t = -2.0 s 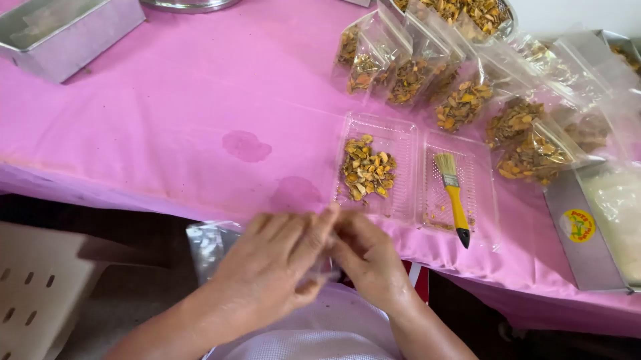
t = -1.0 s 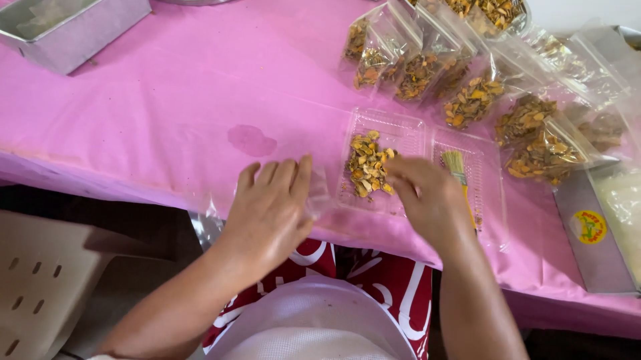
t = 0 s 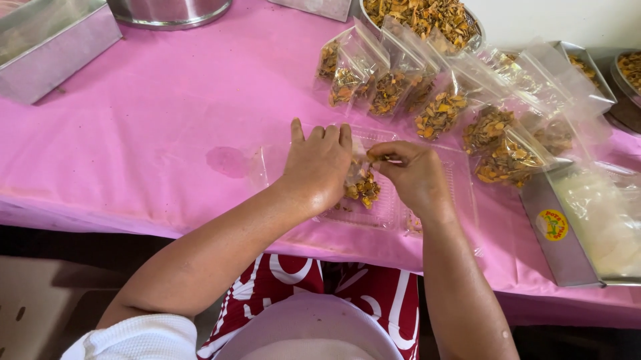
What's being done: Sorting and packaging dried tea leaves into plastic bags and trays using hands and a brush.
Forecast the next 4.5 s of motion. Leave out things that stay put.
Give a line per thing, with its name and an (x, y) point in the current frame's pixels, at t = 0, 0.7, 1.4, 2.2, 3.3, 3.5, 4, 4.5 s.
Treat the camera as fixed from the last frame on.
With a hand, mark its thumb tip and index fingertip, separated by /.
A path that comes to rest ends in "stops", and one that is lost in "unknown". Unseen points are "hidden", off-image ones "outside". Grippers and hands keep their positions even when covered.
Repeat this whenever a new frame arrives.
clear zip bag: (295, 170) (304, 162) (310, 138) (300, 164) (343, 134) (341, 130) (350, 158) (349, 159)
left hand: (334, 184)/(345, 129) (366, 189)/(373, 125) (340, 151)/(331, 80) (353, 172)/(352, 141) (344, 123)/(354, 96) (351, 133)/(335, 66) (365, 171)/(329, 74) (362, 173)/(311, 69)
right hand: (372, 167)/(371, 149) (380, 158)/(380, 145) (364, 177)/(355, 150) (374, 168)/(372, 144) (344, 219)/(367, 108) (356, 192)/(383, 122) (333, 242)/(372, 132) (338, 244)/(344, 164)

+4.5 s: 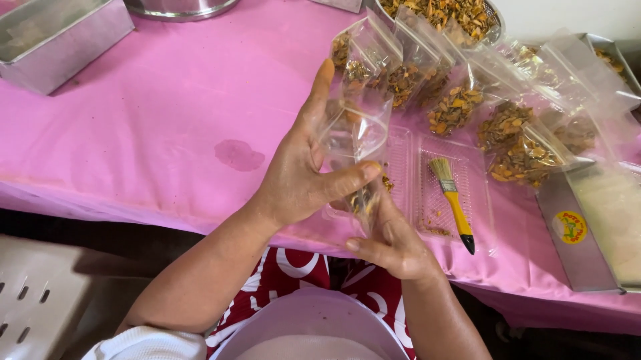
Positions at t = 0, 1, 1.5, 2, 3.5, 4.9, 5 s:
clear zip bag: (358, 155) (277, 171) (294, 172) (309, 128) (323, 135) (310, 168) (312, 169)
portion of dried tea leaves: hidden (363, 179) (379, 186) (362, 172) (362, 175) (391, 165) (391, 166)
left hand: (371, 170)/(321, 62) (322, 181)/(343, 127) (357, 184)/(375, 120) (342, 166)/(256, 32) (346, 165)/(272, 37) (371, 180)/(401, 100) (372, 181)/(403, 100)
right hand: (345, 241)/(353, 160) (376, 175)/(370, 164) (384, 179)/(376, 141) (368, 164)/(367, 135) (352, 177)/(348, 130) (402, 145)/(406, 127) (403, 152)/(405, 131)

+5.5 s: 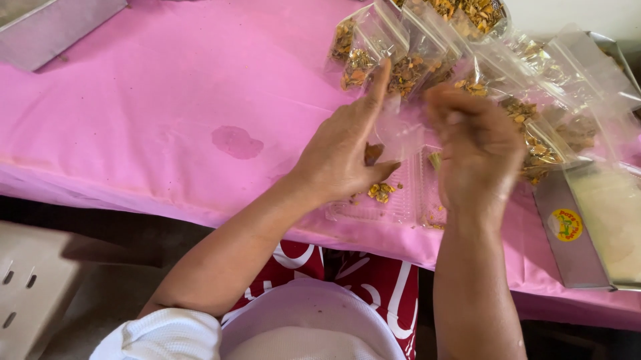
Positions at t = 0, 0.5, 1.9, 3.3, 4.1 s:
clear zip bag: (373, 148) (351, 156) (328, 143) (295, 161) (314, 173)
portion of dried tea leaves: (374, 155) hidden (327, 157) (280, 183) (295, 194)
left hand: (393, 163)/(384, 61) (365, 169)/(359, 61) (357, 177)/(263, 49) (317, 193)/(256, 80) (324, 209)/(297, 100)
right hand: (445, 115)/(443, 99) (388, 194)/(364, 195) (394, 181)/(396, 155) (359, 183)/(352, 176) (371, 181)/(355, 160)

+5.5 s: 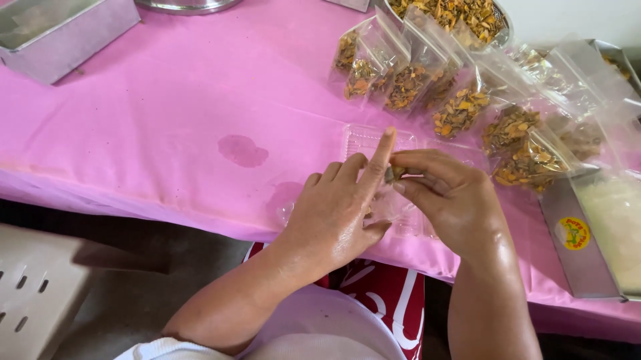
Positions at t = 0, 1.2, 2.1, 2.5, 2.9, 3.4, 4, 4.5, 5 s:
clear zip bag: (366, 203) (333, 192) (334, 192) (335, 190) (331, 190) (340, 192) (372, 211) (384, 219) (358, 200)
portion of dried tea leaves: hidden (317, 207) (319, 207) (319, 207) (315, 207) (322, 209) hidden hidden (343, 215)
left hand: (388, 229)/(390, 133) (353, 225)/(288, 114) (351, 226)/(293, 114) (350, 224)/(296, 115) (346, 225)/(292, 117) (355, 226)/(310, 119) (370, 245)/(380, 151) (380, 243)/(394, 153) (381, 235)/(330, 124)
right hand: (396, 187)/(394, 161) (362, 204)/(353, 209) (377, 198)/(371, 209) (371, 200)/(360, 202) (386, 202)/(372, 189) (371, 220)/(360, 212) (395, 192)/(380, 185) (405, 201)/(395, 185) (409, 208)/(391, 189)

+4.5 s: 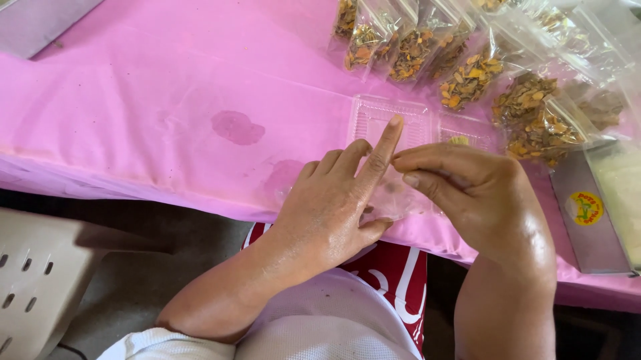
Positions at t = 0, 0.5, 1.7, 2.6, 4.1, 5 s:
clear zip bag: (386, 198) (358, 179) (359, 177) (358, 181) (358, 183) (353, 179)
left hand: (382, 223)/(397, 127) (383, 215)/(326, 94) (381, 212)/(328, 90) (382, 217)/(340, 100) (376, 216)/(341, 100) (373, 217)/(324, 99)
right hand: (408, 178)/(398, 162) (413, 186)/(393, 167) (409, 180)/(397, 172) (412, 163)/(402, 164) (392, 185)/(382, 186) (407, 135)/(403, 132)

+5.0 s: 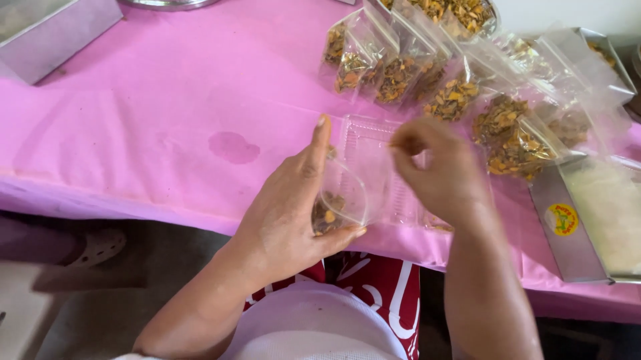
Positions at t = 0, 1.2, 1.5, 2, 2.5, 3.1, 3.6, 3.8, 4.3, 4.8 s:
clear zip bag: (346, 195) (368, 212) (366, 210) (373, 219) (367, 214) (370, 216) (373, 223) (365, 220) (398, 196) (412, 210)
portion of dried tea leaves: (329, 213) (351, 225) (347, 223) (361, 231) (352, 228) (352, 229) (361, 233) (353, 228) (401, 211) (409, 231)
left hand: (366, 231)/(318, 123) (377, 241)/(354, 139) (377, 242)/(349, 136) (388, 249)/(370, 150) (379, 245)/(360, 143) (382, 248)/(358, 139) (390, 249)/(377, 150) (380, 246)/(361, 143) (387, 235)/(355, 134) (373, 198)/(389, 191)
right hand: (395, 153)/(392, 150) (457, 213)/(442, 215) (447, 211)/(439, 217) (410, 202)/(412, 203) (447, 218)/(439, 221) (435, 217)/(429, 225) (426, 195)/(421, 187) (441, 197)/(427, 185) (450, 197)/(443, 187) (468, 202)/(490, 125)

